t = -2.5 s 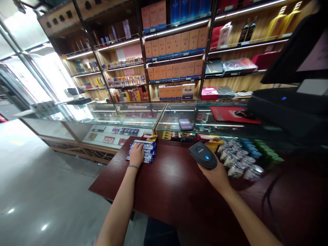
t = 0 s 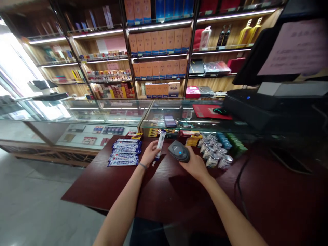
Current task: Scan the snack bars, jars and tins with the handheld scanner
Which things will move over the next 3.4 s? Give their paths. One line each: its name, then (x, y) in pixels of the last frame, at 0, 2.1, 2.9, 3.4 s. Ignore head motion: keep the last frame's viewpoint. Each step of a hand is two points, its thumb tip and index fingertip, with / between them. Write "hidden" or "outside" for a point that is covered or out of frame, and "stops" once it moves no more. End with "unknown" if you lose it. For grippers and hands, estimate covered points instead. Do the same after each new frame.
dark gray handheld barcode scanner: (179, 152) (203, 143) (172, 159) (180, 154)
blue and white snack bar: (160, 143) (186, 151) stops
blue and white snack bar: (123, 163) (123, 163) (126, 162) (156, 148)
left hand: (161, 149)/(160, 142) (159, 153)/(162, 148) (126, 164)/(128, 160) (154, 142)/(157, 144)
right hand: (180, 160)/(182, 149) (195, 149)/(199, 143) (172, 167)/(174, 155) (178, 161)/(183, 149)

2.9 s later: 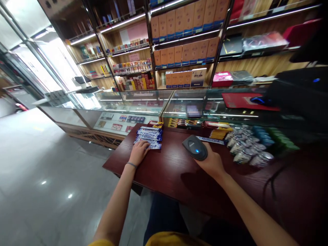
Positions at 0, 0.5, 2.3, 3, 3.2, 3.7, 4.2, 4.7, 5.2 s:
dark gray handheld barcode scanner: (195, 148) (205, 144) hidden (240, 160) (225, 157) (200, 161) (202, 163) (209, 160) (207, 161)
blue and white snack bar: (150, 146) (178, 136) (214, 142) (209, 141) stops
blue and white snack bar: hidden (148, 144) (148, 144) (148, 144) (148, 144) (148, 144) (151, 142) (184, 136) (186, 140)
left hand: (150, 148)/(151, 145) (176, 131)/(179, 133) (208, 144)/(214, 144) (192, 140)/(197, 137) (172, 140)/(175, 135) (147, 145)/(150, 140) (151, 144)/(152, 142) (181, 135)/(182, 136) (183, 140)/(184, 140)
right hand: (195, 155)/(198, 144) (202, 151)/(209, 140) unknown

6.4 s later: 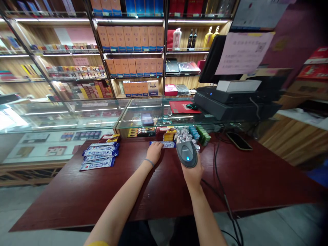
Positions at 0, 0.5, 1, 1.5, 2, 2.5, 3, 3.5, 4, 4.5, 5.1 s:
dark gray handheld barcode scanner: (187, 154) (183, 154) (168, 158) (151, 169) (153, 168) (157, 167) (158, 165) (180, 155) (195, 153) (198, 152) (186, 154)
blue and white snack bar: (97, 165) (97, 165) (97, 165) (98, 166) (112, 159) (136, 148) (135, 147) (157, 150) (164, 148) (165, 146) (161, 148)
left hand: (161, 148)/(164, 147) (156, 149)/(159, 144) (110, 159)/(112, 151) (95, 168)/(98, 164) (109, 160)/(111, 160) (134, 147)/(137, 148) (134, 149)/(137, 148) (150, 154)/(153, 150) (162, 150)/(163, 150) (162, 149)/(165, 149) (148, 151)/(151, 146)
right hand: (183, 156)/(191, 151) (180, 157)/(187, 152) (170, 162)/(172, 155) (158, 171)/(154, 164) (160, 171)/(156, 162) (164, 170)/(161, 160) (165, 169)/(163, 161) (179, 159)/(185, 153) (190, 155)/(199, 152) (191, 154)/(200, 152) (182, 157)/(190, 153)

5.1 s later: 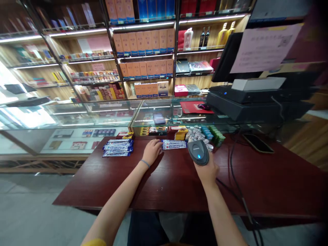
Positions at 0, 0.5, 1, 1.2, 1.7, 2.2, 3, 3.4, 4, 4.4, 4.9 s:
dark gray handheld barcode scanner: (198, 152) (176, 158) (168, 164) (169, 163) (171, 162) (167, 165) (194, 153) (205, 153) (207, 153) (204, 152) (186, 154)
blue and white snack bar: (116, 154) (116, 154) (116, 154) (118, 153) (149, 147) (150, 148) (170, 151) (177, 148) (178, 144) (178, 144) (171, 147)
left hand: (160, 148)/(163, 144) (119, 153)/(122, 146) (115, 154)/(120, 147) (117, 153)/(121, 148) (151, 148)/(151, 146) (152, 150)/(152, 148) (162, 155)/(167, 153) (172, 152)/(176, 152) (175, 148)/(178, 148) (174, 148)/(178, 146) (139, 151)/(142, 144)
right hand: (195, 155)/(203, 152) (179, 161)/(180, 154) (174, 167)/(172, 159) (174, 166)/(173, 158) (176, 165)/(175, 156) (174, 169)/(171, 160) (193, 157)/(199, 151) (199, 155)/(210, 152) (201, 154)/(211, 152) (199, 155)/(209, 151) (186, 157)/(191, 151)

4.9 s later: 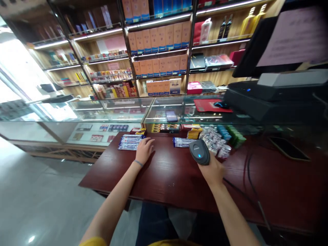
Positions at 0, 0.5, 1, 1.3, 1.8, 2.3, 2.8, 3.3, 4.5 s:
dark gray handheld barcode scanner: (199, 152) (176, 160) (176, 161) (179, 160) (175, 166) (187, 157) (214, 152) (228, 151) (206, 151)
blue and white snack bar: (129, 148) (129, 148) (137, 144) (145, 143) (150, 146) (155, 144) (187, 151) (190, 144) (187, 145)
left hand: (152, 146)/(154, 140) (130, 150)/(132, 143) (134, 148)/(135, 144) (144, 146)/(146, 144) (149, 149)/(150, 147) (155, 149)/(154, 145) (180, 154)/(182, 152) (185, 146)/(188, 147) (167, 146)/(169, 138)
right hand: (199, 156)/(205, 150) (183, 163)/(181, 154) (183, 164)/(180, 155) (185, 163)/(184, 154) (183, 168)/(179, 161) (192, 161)/(193, 154) (209, 155)/(221, 151) (218, 153)/(232, 152) (205, 155)/(213, 150)

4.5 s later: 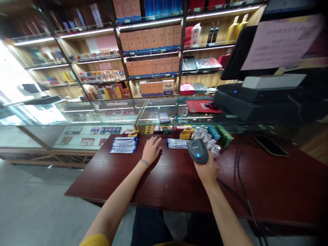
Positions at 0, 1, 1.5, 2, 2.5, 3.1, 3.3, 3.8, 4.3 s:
dark gray handheld barcode scanner: (197, 152) (169, 163) (172, 161) (176, 159) (175, 160) (202, 150) (209, 150) (213, 151) (212, 152)
blue and white snack bar: (122, 151) (125, 153) (138, 148) (156, 146) (155, 145) (179, 153) (184, 153) (184, 146) (183, 147)
left hand: (160, 148)/(161, 139) (122, 156)/(123, 152) (133, 150)/(134, 151) (155, 145)/(157, 146) (154, 146)/(156, 146) (169, 156)/(174, 153) (175, 156)/(180, 155) (178, 149)/(182, 147) (178, 150)/(182, 148)
right hand: (196, 155)/(204, 151) (174, 165)/(173, 158) (177, 163)/(176, 156) (181, 162)/(180, 154) (181, 163)/(180, 156) (200, 155)/(208, 150) (204, 154)/(214, 151) (206, 153)/(217, 151) (206, 153)/(217, 151)

